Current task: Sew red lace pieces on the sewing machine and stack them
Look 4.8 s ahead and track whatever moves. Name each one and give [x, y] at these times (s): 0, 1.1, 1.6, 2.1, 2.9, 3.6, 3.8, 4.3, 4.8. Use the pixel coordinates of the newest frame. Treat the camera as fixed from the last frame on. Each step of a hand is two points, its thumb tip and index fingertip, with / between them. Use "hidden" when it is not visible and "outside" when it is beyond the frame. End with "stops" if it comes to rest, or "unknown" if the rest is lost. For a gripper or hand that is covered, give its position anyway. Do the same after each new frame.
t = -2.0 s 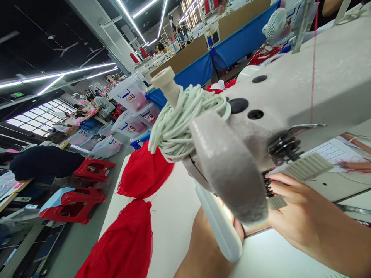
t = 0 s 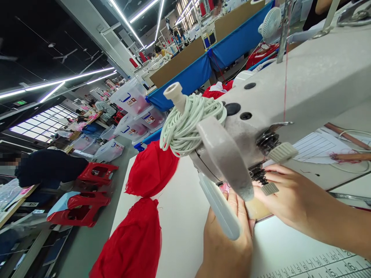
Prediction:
red lace piece: [225, 187] [224, 186] hidden hidden [227, 183] [212, 264] outside outside outside
left hand: [245, 215]/[240, 195] [247, 215]/[240, 191] [261, 223]/[241, 185] [261, 225]/[238, 187] [242, 210]/[225, 180] [192, 263]/[184, 277] outside/[197, 271] outside outside/[235, 233]
right hand: [270, 190]/[252, 195] [262, 187]/[247, 190] [254, 189]/[247, 191] unknown

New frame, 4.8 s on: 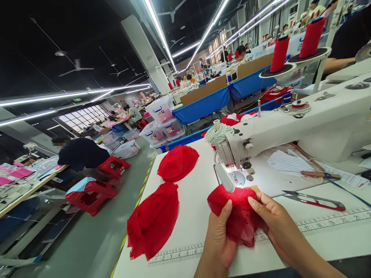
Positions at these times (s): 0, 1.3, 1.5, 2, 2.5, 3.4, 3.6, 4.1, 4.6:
red lace piece: [238, 214] [233, 206] [234, 207] [233, 208] [233, 208] [228, 205] [229, 206] [223, 207] [246, 233]
red-handled thread snips: [314, 201] [310, 200] [289, 200] [254, 200] [256, 194] [255, 198] [254, 201] [288, 199] [301, 201]
left hand: [231, 198]/[230, 190] [232, 195]/[227, 188] [233, 195]/[228, 190] [232, 196]/[229, 189] [231, 195]/[228, 188] [234, 193]/[234, 191] [235, 194]/[232, 191] [229, 196]/[230, 199] [213, 223]/[219, 211]
right hand: [249, 196]/[242, 190] [306, 201]/[309, 202] [290, 203]/[283, 200] [262, 202]/[256, 195] [264, 201]/[255, 194] [263, 204]/[254, 194] [259, 206]/[250, 196] [292, 205]/[285, 196] [246, 214]/[240, 224]

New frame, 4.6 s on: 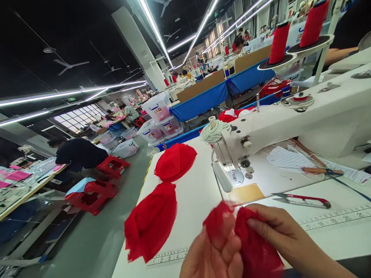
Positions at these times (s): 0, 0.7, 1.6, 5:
red lace piece: [245, 239] [257, 245] [255, 239] hidden
left hand: [210, 230]/[216, 214] [239, 208]/[241, 211] [239, 201]/[235, 212] [148, 197]/[146, 195]
right hand: [245, 219]/[238, 229] [247, 193]/[241, 188] [259, 208]/[255, 207] unknown

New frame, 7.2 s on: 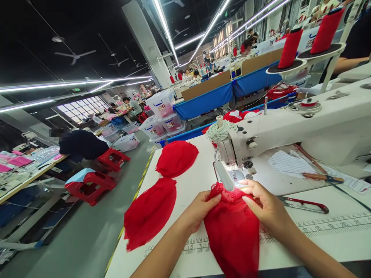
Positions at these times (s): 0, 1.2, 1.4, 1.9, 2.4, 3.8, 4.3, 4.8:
red lace piece: [233, 229] [220, 203] [222, 201] [223, 201] [246, 235] [248, 238] [247, 237] [255, 246]
red-handled thread snips: [303, 205] [303, 205] [303, 205] [303, 205] [303, 205] [255, 199] [260, 196] [304, 195]
left hand: [225, 194]/[229, 197] [219, 193]/[220, 189] stops
right hand: [244, 194]/[238, 184] [242, 195]/[234, 194] [240, 197]/[234, 191] [239, 197]/[231, 189] [241, 204]/[241, 212] [258, 203]/[250, 192] [263, 198]/[258, 193] [275, 203]/[268, 203]

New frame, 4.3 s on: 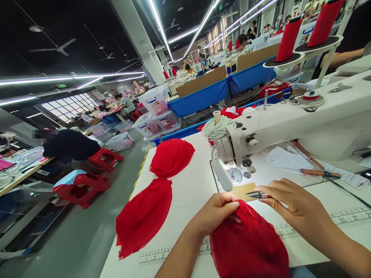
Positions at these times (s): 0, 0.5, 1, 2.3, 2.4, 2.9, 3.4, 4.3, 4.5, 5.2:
red lace piece: [248, 242] [257, 251] [250, 254] [248, 254] [246, 254] [255, 225] [249, 213] [249, 203] stops
red-handled thread snips: [260, 195] [303, 192] stops
left hand: [246, 204]/[244, 212] [252, 212]/[259, 220] [231, 218]/[242, 212] [238, 222]/[233, 227] [239, 218]/[235, 225] [232, 190]/[232, 192] [223, 181]/[229, 179] [242, 203]/[234, 181] stops
right hand: [264, 198]/[257, 193] [277, 204]/[268, 203] [247, 218]/[236, 210] [247, 227]/[250, 235] [249, 225]/[254, 233] [257, 189]/[248, 186] [245, 192]/[235, 189] [251, 184]/[240, 187] [250, 186]/[239, 187] [250, 184]/[239, 183]

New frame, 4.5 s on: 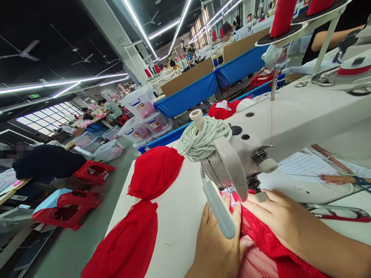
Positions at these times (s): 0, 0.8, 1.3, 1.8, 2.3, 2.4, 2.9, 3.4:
left hand: [252, 242]/[238, 204] [253, 241]/[237, 202] [251, 239]/[238, 203] [259, 254]/[241, 209] [256, 243]/[239, 205] [254, 242]/[239, 205] stops
right hand: [261, 215]/[245, 215] [259, 209]/[244, 207] [262, 210]/[248, 209] [259, 218]/[248, 221] [263, 211]/[245, 205] [261, 211]/[247, 208] [266, 211]/[245, 205] [263, 211]/[248, 207]

